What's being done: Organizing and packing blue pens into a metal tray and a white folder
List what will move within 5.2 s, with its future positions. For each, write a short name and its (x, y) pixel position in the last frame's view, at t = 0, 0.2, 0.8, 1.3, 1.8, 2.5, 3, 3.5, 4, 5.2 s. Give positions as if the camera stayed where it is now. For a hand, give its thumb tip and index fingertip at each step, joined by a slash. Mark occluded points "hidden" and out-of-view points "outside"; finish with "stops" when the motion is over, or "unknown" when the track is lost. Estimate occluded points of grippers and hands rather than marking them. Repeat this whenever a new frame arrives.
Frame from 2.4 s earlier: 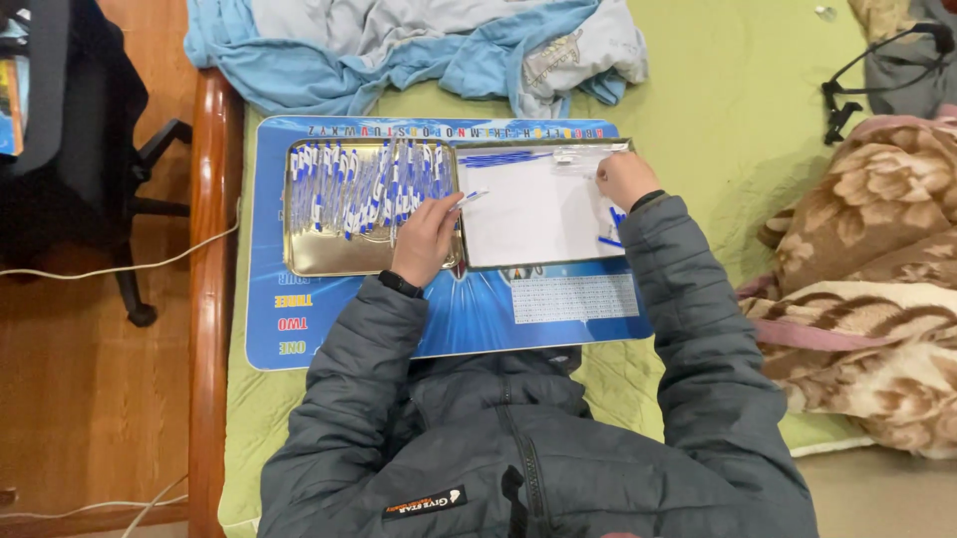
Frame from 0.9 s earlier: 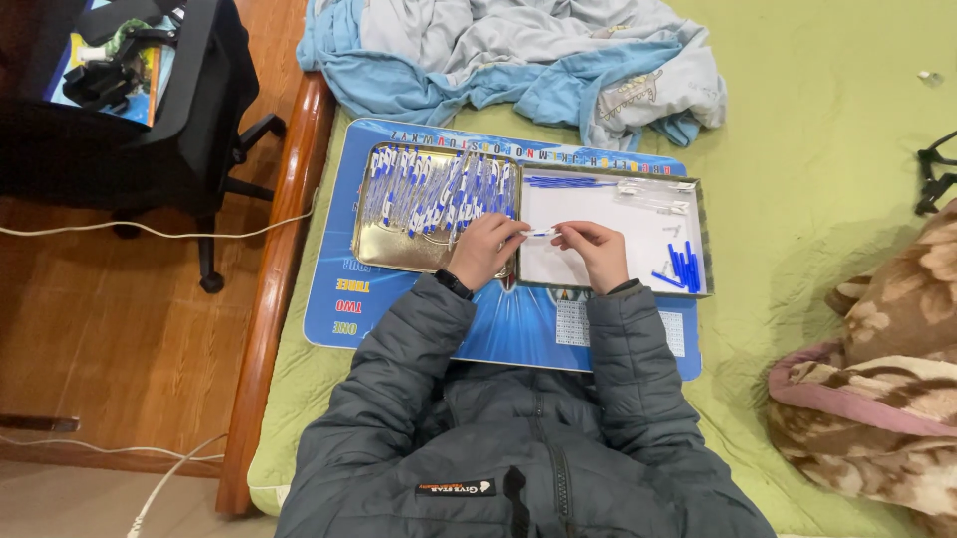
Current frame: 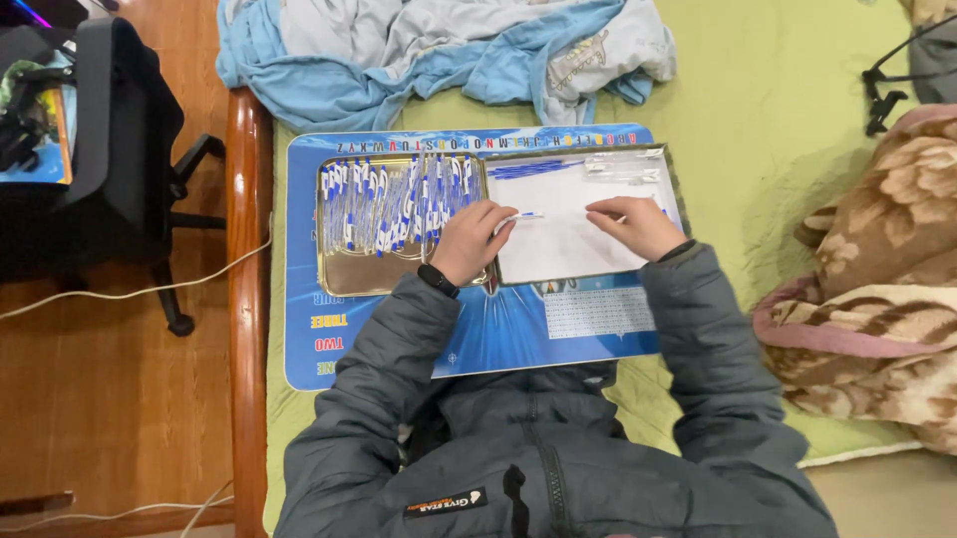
clear pen barrel with white and blue clip: (516, 217) (512, 219) (511, 158) (461, 102) (509, 199) (497, 212) (499, 225) (497, 233) (501, 230) (505, 229)
thin blue ink refill: hidden hidden hidden hidden (533, 176) (546, 194) (554, 205) (544, 206) (556, 224) (559, 206)
left hand: (511, 224)/(515, 215) (510, 224)/(512, 215) (515, 172)/(527, 155) (463, 114)/(458, 85) (521, 209)/(529, 167) (514, 210)/(517, 203) (516, 222)/(520, 213) (515, 226)/(517, 219) (518, 230)/(520, 216) (524, 227)/(526, 217)
right hand: (591, 216)/(589, 206) (628, 236)/(637, 231) (669, 219)/(674, 214) (637, 228)/(643, 221) (542, 177)/(539, 169) (557, 198)/(538, 192) (561, 201)/(558, 187) (571, 192)/(578, 173) (553, 211)/(551, 196) (542, 212)/(543, 203)

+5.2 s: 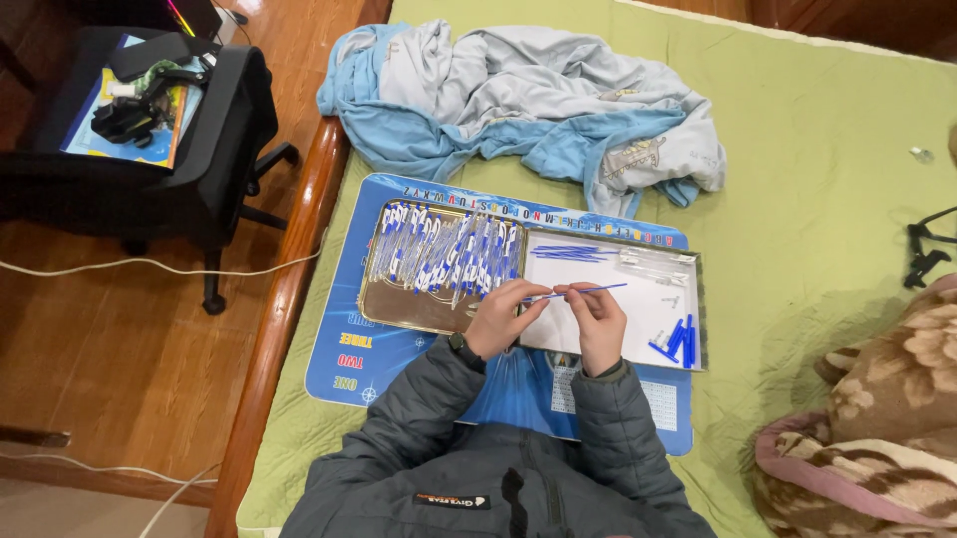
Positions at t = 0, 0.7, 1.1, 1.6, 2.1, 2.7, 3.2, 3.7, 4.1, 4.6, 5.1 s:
clear pen barrel with white and blue clip: (531, 299) (512, 252) (498, 258) (496, 252) (487, 255) (516, 271) (540, 256) (524, 260) stops
blue pen grip tip: hidden hidden hidden hidden (678, 314) (567, 268) (561, 255) (564, 267) (561, 266) (562, 265) (550, 262)
left hand: (548, 301)/(552, 293) (531, 252)/(538, 235) (510, 254)/(515, 242) (509, 250)/(514, 237) (500, 247)/(505, 235) (531, 271)/(536, 262) (551, 257)/(553, 250) (539, 258)/(542, 252) (540, 265)/(543, 258) (540, 267)/(541, 261) (533, 264)/(533, 260)
right hand: (567, 291)/(570, 283) (646, 318)/(654, 305) (687, 286)/(696, 280) (669, 310)/(681, 311) (671, 321)/(687, 322) (570, 275)/(562, 265) (576, 251)/(568, 247) (570, 255)/(558, 240) (548, 266)/(546, 259) (551, 265)/(548, 259) (562, 257)/(555, 251)

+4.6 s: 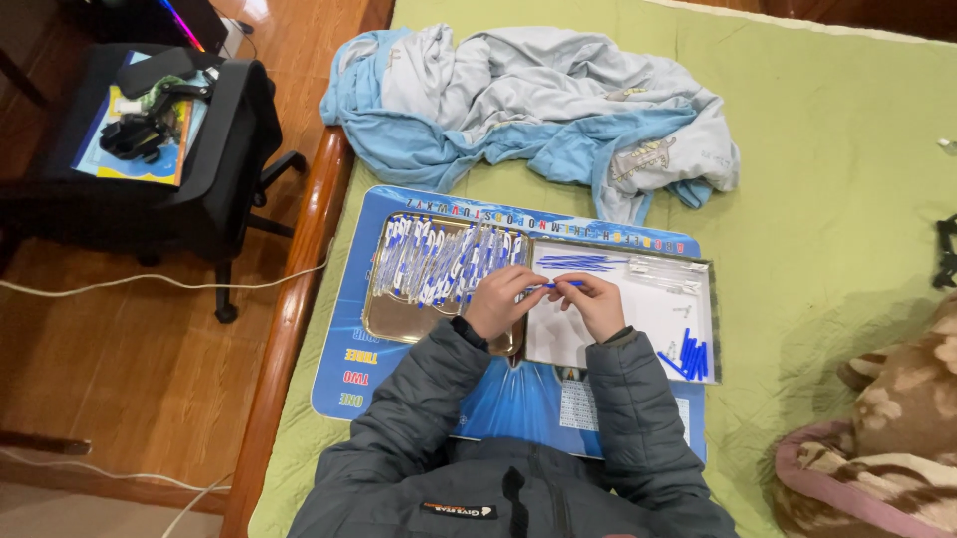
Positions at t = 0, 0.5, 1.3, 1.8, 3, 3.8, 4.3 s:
clear pen barrel with white and blue clip: (535, 288) (530, 288) (529, 287) (538, 288) (536, 283) (516, 270) (392, 237)
left hand: (545, 289)/(546, 283) (538, 286)/(538, 282) (536, 293)/(536, 284) (545, 302)/(548, 277) (539, 290)/(538, 276) (517, 279)/(524, 262) (398, 236)/(387, 229)
right hand: (557, 284)/(554, 278) (569, 276)/(562, 269) (560, 280)/(558, 279) (552, 290)/(549, 287) (573, 270)/(560, 278) (568, 273)/(557, 281) (560, 278)/(551, 286)

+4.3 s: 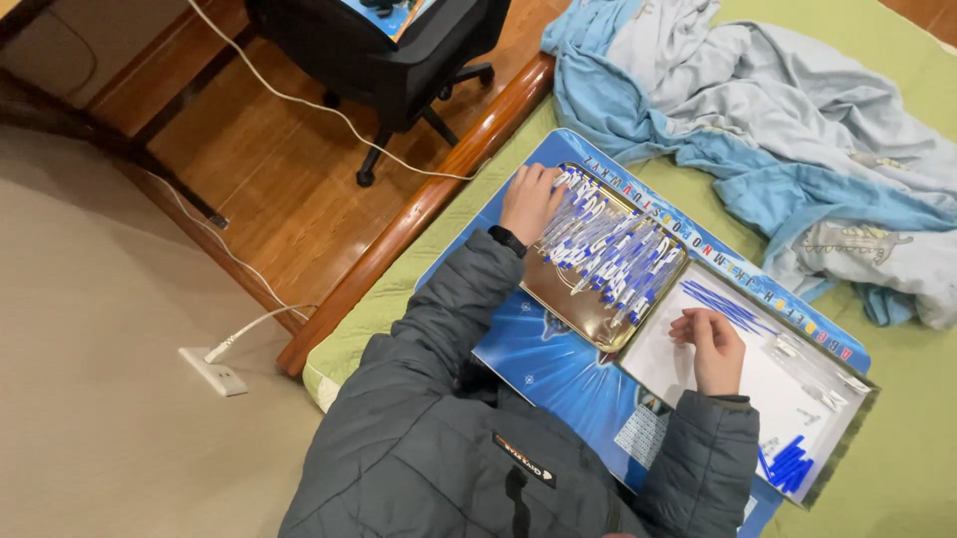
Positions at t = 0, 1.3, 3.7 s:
blue alphabet lap desk: (628, 329) (662, 330) (641, 331)
gold metal tray of pens: (598, 257) (598, 257) (565, 248)
white-lined tin of pen parts: (746, 378) (769, 366) (758, 291)
left hand: (565, 188)/(559, 176) (504, 208)/(493, 228) (421, 274)/(431, 273)
right hand: (703, 312)/(687, 314) (892, 460)/(842, 441) (875, 335)/(835, 330)

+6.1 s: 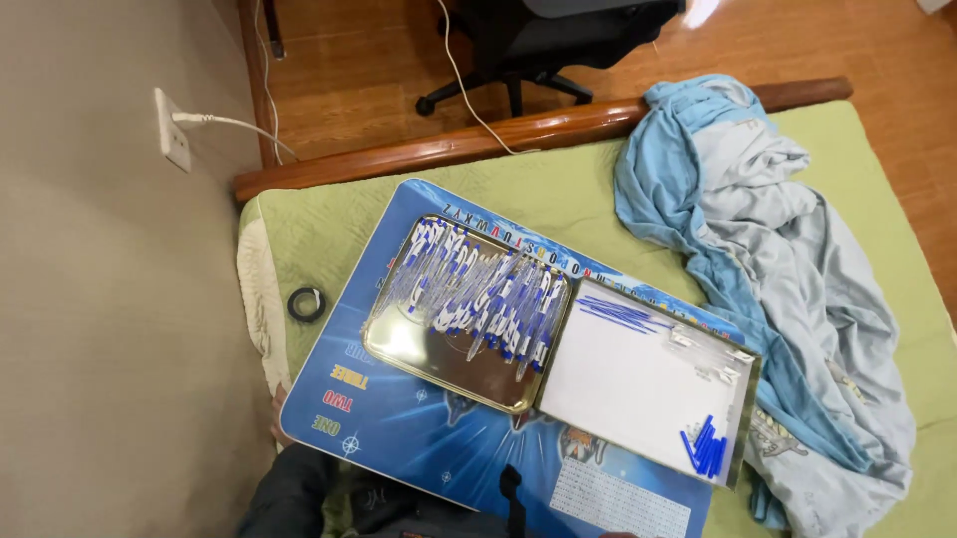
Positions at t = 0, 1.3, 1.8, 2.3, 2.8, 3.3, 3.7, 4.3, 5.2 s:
blue alphabet lap desk: (516, 386) (542, 398) (523, 401) stops
clear pen barrel with white clip: hidden hidden hidden hidden hidden hidden (704, 361) (633, 407) (535, 342)
left hand: (310, 386)/(289, 380) (404, 343)/(382, 311) (523, 411)/(529, 400) (522, 409)/(528, 401) (528, 405)/(533, 393) (565, 403)/(570, 396) (562, 399)/(568, 393) (607, 422)/(625, 403) (537, 353)/(545, 333)

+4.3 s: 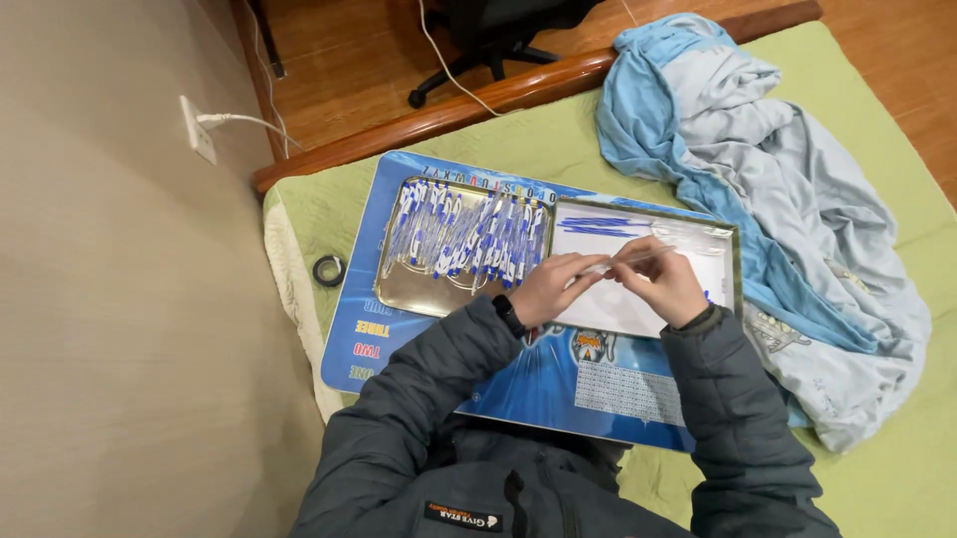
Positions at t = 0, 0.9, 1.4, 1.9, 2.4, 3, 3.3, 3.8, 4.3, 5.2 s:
clear pen barrel with white clip: (621, 262) (525, 207) (554, 241) (565, 260) (559, 261) (545, 252) (542, 244) (534, 238) (534, 248) (546, 256)
thin blue ink refill: hidden hidden hidden hidden hidden hidden (588, 235) (601, 211) (569, 243) (597, 242)
left hand: (599, 275)/(612, 256) (527, 214)/(533, 201) (559, 246)/(572, 226) (563, 261)/(581, 252) (568, 265)/(575, 257) (560, 253)/(564, 244) (553, 245)/(556, 236) (545, 242)/(551, 228) (553, 246)/(557, 240) (562, 255)/(568, 248)
right hand: (614, 271)/(618, 255) (684, 289)/(687, 280) (668, 291)/(676, 285) (588, 267)/(585, 256) (583, 260)/(580, 255) (588, 242)/(596, 235) (606, 236)/(612, 232) (601, 235)/(608, 224) (583, 256)/(574, 241) (586, 247)/(592, 238)

